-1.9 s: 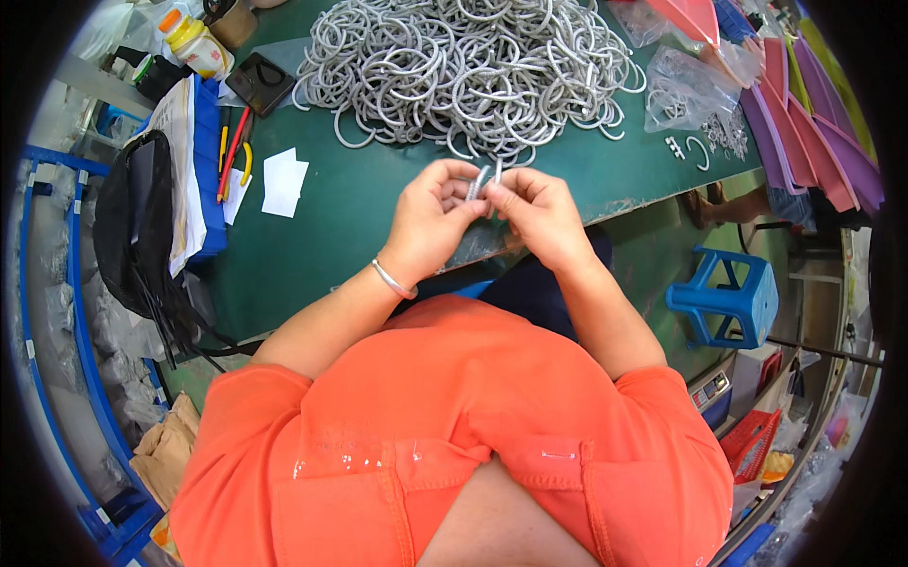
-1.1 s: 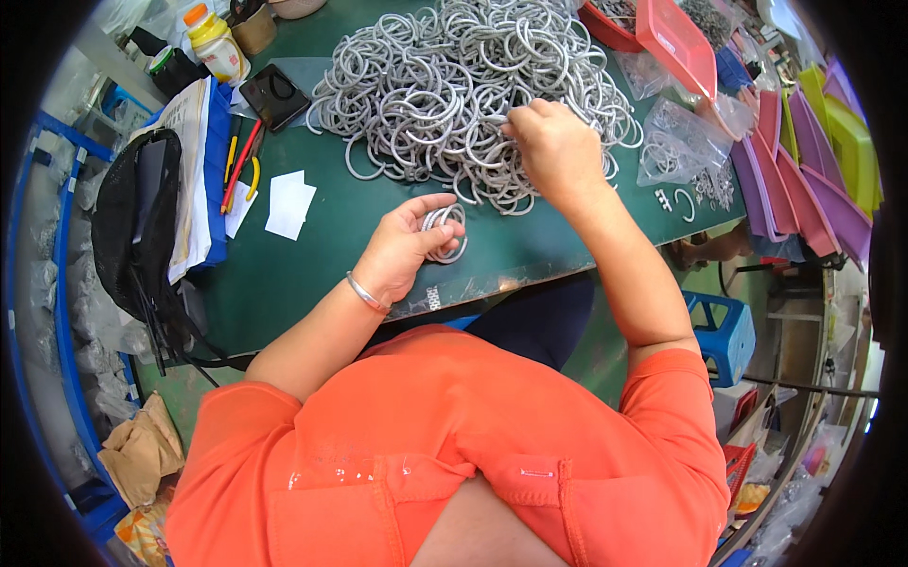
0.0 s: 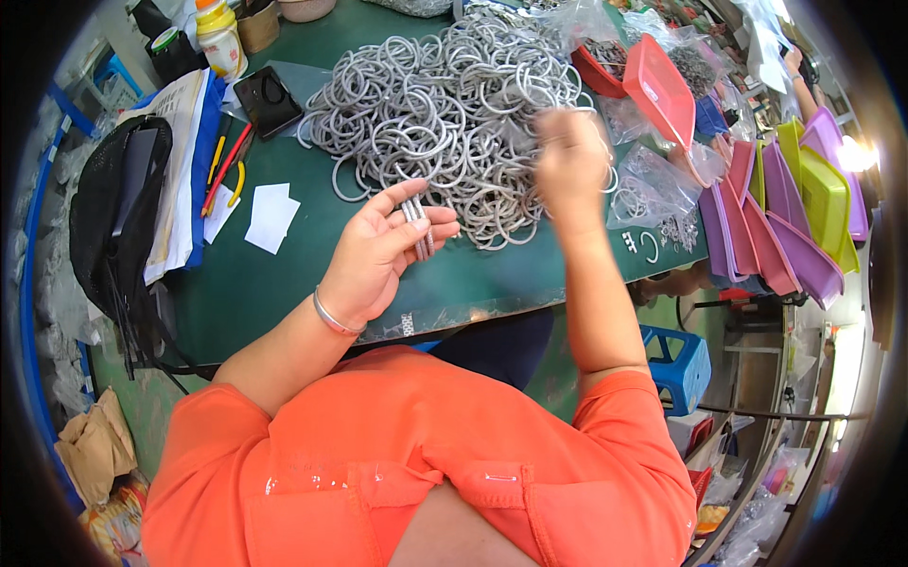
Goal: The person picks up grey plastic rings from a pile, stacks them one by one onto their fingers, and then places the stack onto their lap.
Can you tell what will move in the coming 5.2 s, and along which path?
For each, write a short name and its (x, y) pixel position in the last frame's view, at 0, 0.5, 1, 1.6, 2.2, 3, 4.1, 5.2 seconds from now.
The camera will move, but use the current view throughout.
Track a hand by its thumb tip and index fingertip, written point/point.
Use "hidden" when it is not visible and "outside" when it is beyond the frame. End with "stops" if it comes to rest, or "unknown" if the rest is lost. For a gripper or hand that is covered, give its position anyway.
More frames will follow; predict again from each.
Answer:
stack of grey plastic rings: (417, 227) (396, 206) (394, 227) (399, 220) (388, 224) (390, 220) (369, 205) (365, 190)
left hand: (423, 216)/(425, 185) (403, 183)/(400, 168) (404, 191)/(408, 191) (394, 187)/(393, 183) (387, 201)/(384, 184) (400, 207)/(382, 183) (373, 190)/(353, 162) (385, 202)/(347, 137)
right hand: (545, 130)/(545, 123) (450, 162)/(451, 157) (485, 178)/(488, 177) (468, 197)/(473, 196) (441, 135)/(443, 123) (443, 138)/(452, 129) (459, 121)/(470, 136) (444, 93)/(456, 100)

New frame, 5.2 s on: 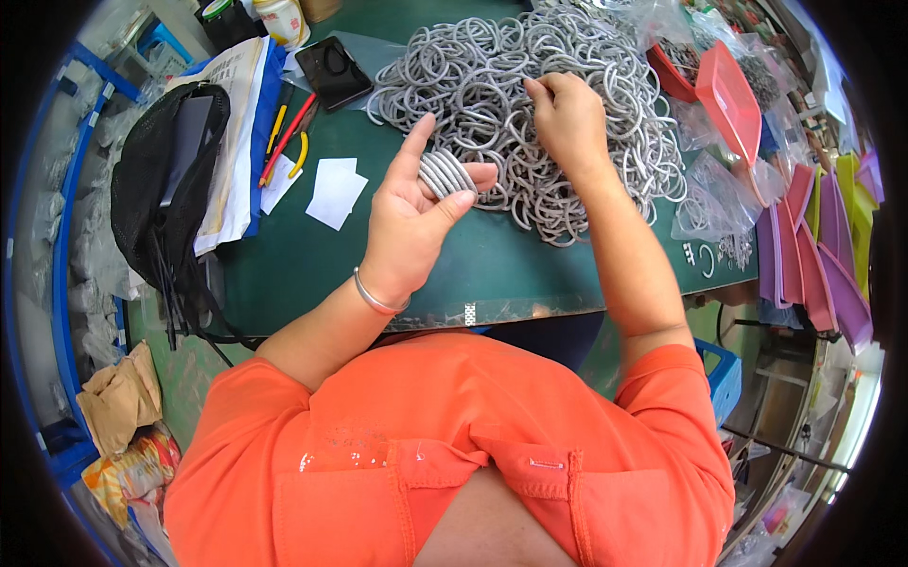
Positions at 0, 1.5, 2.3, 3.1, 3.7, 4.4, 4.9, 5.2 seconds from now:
stack of grey plastic rings: (445, 176) (441, 173) (428, 195) (432, 230) (432, 196) (428, 191) (434, 191) (426, 188)
grey plastic ring: hidden hidden (291, 175) (318, 163) hidden hidden hidden hidden
left hand: (467, 191)/(428, 118) (446, 167)/(439, 131) (429, 176)/(421, 157) (435, 212)/(435, 196) (434, 179)/(424, 158) (429, 175)/(420, 154) (430, 174)/(423, 152) (424, 175)/(415, 149)
right hand: (529, 81)/(540, 90) (533, 65)/(532, 60) (454, 130)/(449, 126) (316, 151)/(319, 139) (481, 83)/(469, 67) (520, 99)/(528, 90) (533, 88)/(531, 86) (543, 41)/(550, 46)

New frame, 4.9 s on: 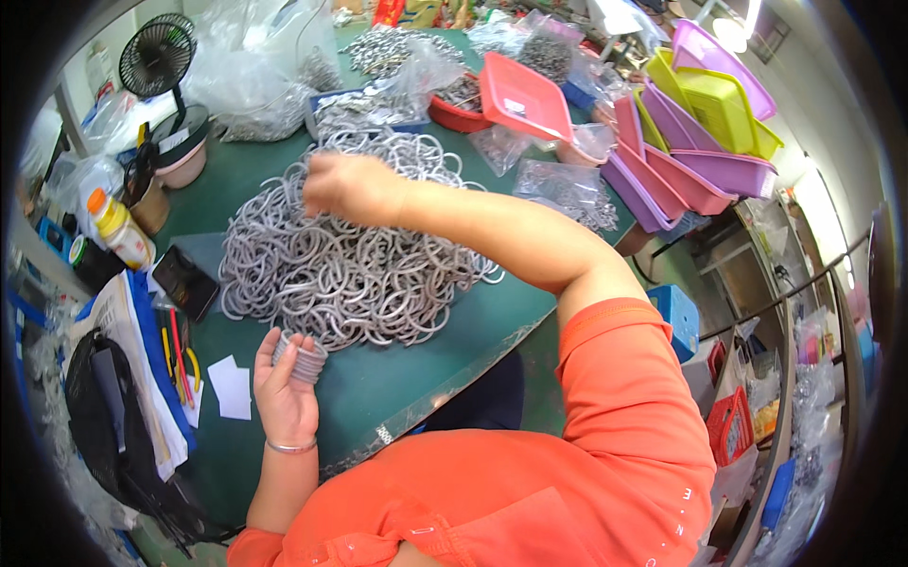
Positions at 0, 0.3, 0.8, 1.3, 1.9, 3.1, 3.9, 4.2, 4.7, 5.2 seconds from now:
stack of grey plastic rings: (301, 357) (293, 359) (293, 353) (278, 347) (305, 363) (298, 342) (391, 399) (402, 390) (432, 369) (525, 408)
left hand: (289, 348)/(277, 330) (285, 352)/(270, 330) (291, 343)/(276, 322) (302, 346)/(261, 316) (336, 378)/(341, 373) (325, 345)/(269, 304) (403, 431)/(432, 431) (409, 427)/(425, 416) (387, 383)/(360, 344) (437, 446)/(437, 407)
right hand: (328, 231)/(325, 230) (316, 185)/(324, 185) (338, 138)/(337, 135) (313, 283)/(306, 270) (328, 222)/(337, 219) (341, 347)/(332, 334) (359, 402)/(323, 359) (363, 382)/(347, 364) (408, 349)/(392, 355) (503, 401)/(489, 401)

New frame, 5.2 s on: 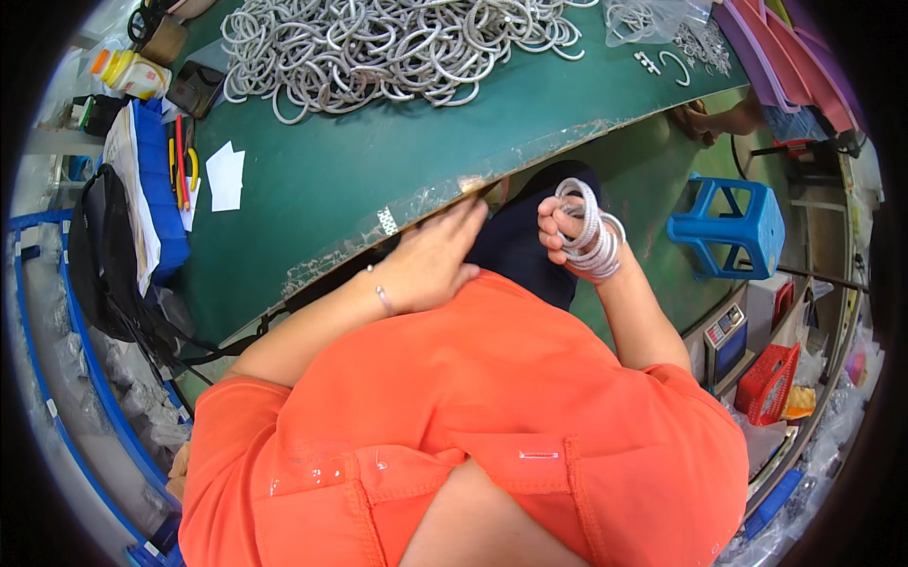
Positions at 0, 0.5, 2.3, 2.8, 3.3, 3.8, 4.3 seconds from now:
stack of grey plastic rings: (587, 231) (537, 236) (490, 216) hidden hidden hidden hidden
left hand: (466, 259)/(474, 204) (466, 194)/(466, 185) (460, 205)/(455, 174) (458, 213)/(453, 173) (453, 230)/(461, 199) (357, 134)/(354, 122) (308, 85)/(306, 84)
right hand: (561, 213)/(543, 209) (514, 213)/(496, 215) (475, 183)/(468, 177) (484, 213)/(477, 201) (429, 60)/(419, 57) (458, 46)/(428, 37) (466, 48)/(471, 42)

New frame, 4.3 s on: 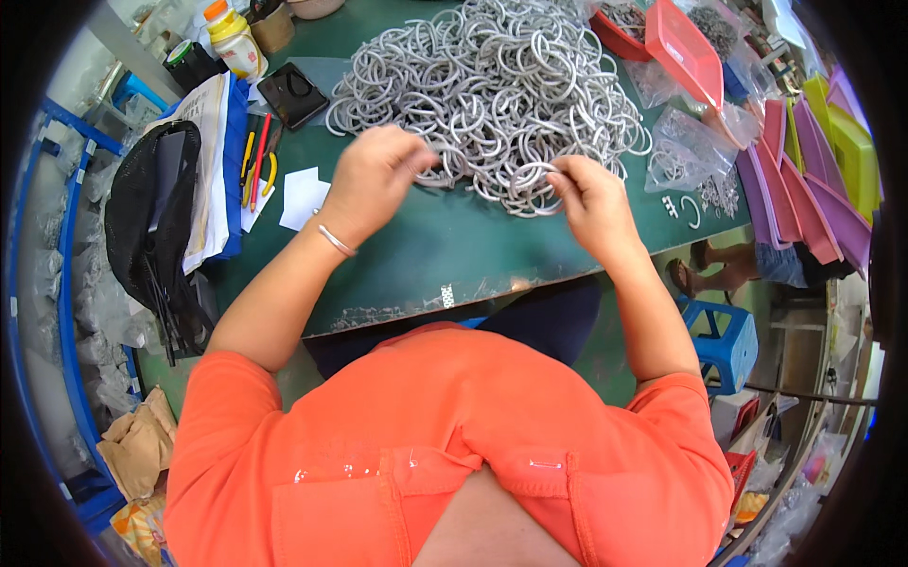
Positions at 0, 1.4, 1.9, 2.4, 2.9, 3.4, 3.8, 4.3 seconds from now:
small bunch of grey plastic rings: (434, 160) (423, 194) (411, 186) (402, 182) (415, 153) (397, 181) (401, 171) (429, 210)
grey plastic ring: hidden hidden hidden hidden hidden (424, 224) (424, 224) (443, 213)
left hand: (423, 159)/(421, 156) (419, 182)/(431, 185) (409, 177)/(424, 175) (403, 169)/(418, 171) (423, 155)/(439, 154) (385, 162)/(403, 159) (419, 194)/(414, 193) (435, 222)/(431, 220)
right hand: (551, 177)/(556, 173) (449, 132)/(470, 126) (465, 118)/(481, 119) (433, 60)/(448, 63) (490, 101)/(492, 101) (478, 119)/(482, 114) (494, 70)/(506, 72) (511, 111)/(513, 99)

